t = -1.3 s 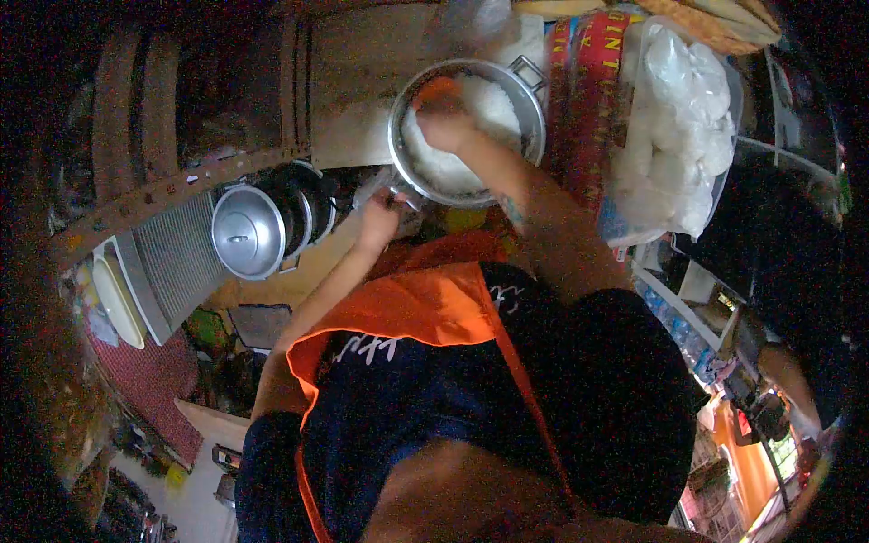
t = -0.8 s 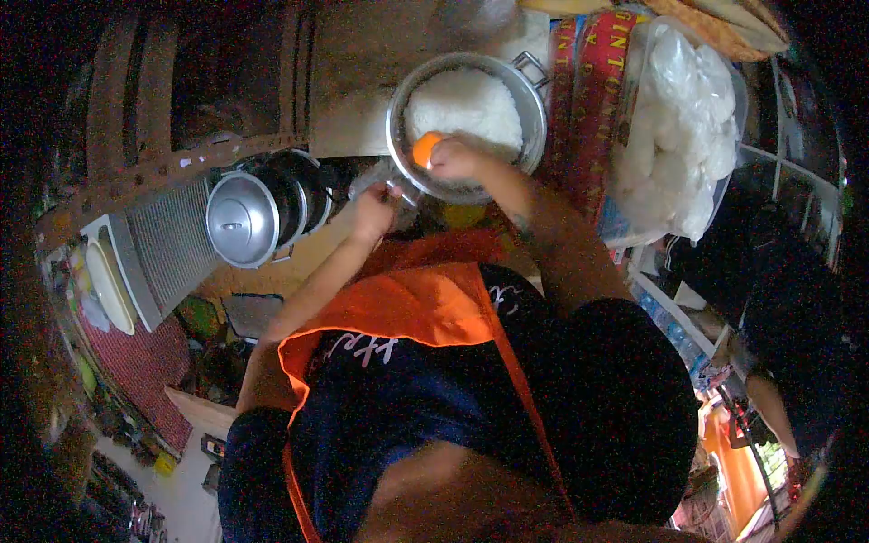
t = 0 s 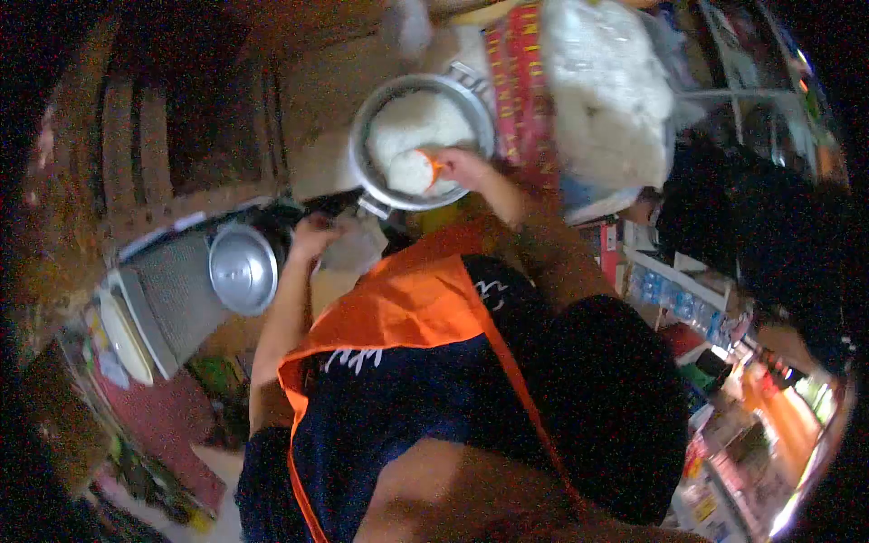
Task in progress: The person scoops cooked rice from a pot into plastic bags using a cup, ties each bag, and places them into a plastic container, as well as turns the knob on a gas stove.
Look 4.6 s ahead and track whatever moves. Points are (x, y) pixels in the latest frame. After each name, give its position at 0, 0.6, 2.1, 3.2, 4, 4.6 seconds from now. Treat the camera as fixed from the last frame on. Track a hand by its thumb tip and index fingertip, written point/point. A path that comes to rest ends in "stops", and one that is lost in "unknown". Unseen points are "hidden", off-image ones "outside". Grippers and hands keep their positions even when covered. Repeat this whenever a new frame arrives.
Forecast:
orange measuring cup: (415, 170) (461, 145) (430, 184) hidden hidden hidden
clear plastic bag: (352, 244) (427, 96) (372, 135) (657, 169) (585, 245) (673, 203)
left hand: (341, 227)/(333, 221) (437, 77)/(444, 84) (354, 86)/(367, 95) (583, 203)/(623, 143) (605, 260)/(612, 243) (689, 191)/(680, 187)
right hand: (437, 156)/(434, 160) (522, 140)/(518, 152) (412, 134)/(419, 128) (605, 202)/(621, 168) (599, 264)/(609, 246) (676, 237)/(672, 230)

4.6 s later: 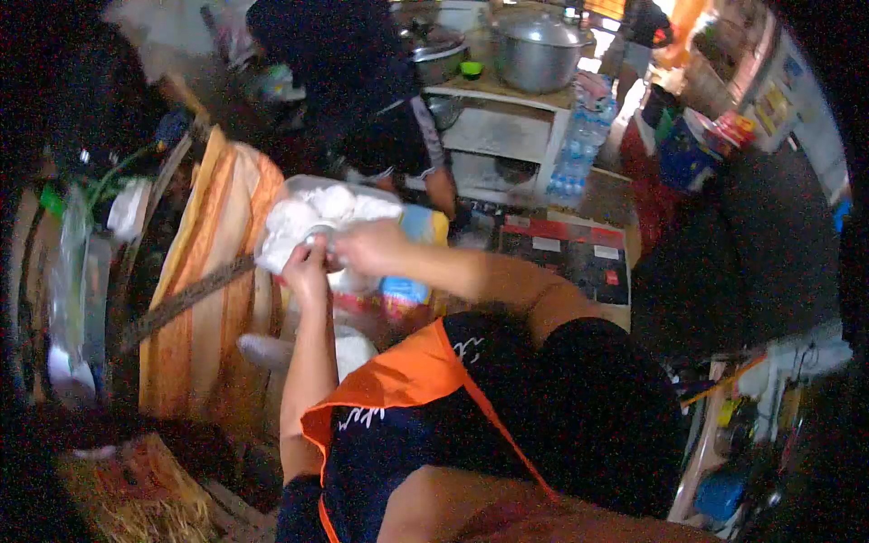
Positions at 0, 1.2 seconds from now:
clear plastic bag: (326, 255) (335, 286)
left hand: (322, 240)/(323, 244) (316, 274)/(314, 270)
right hand: (342, 256)/(348, 252) (332, 269)/(329, 264)

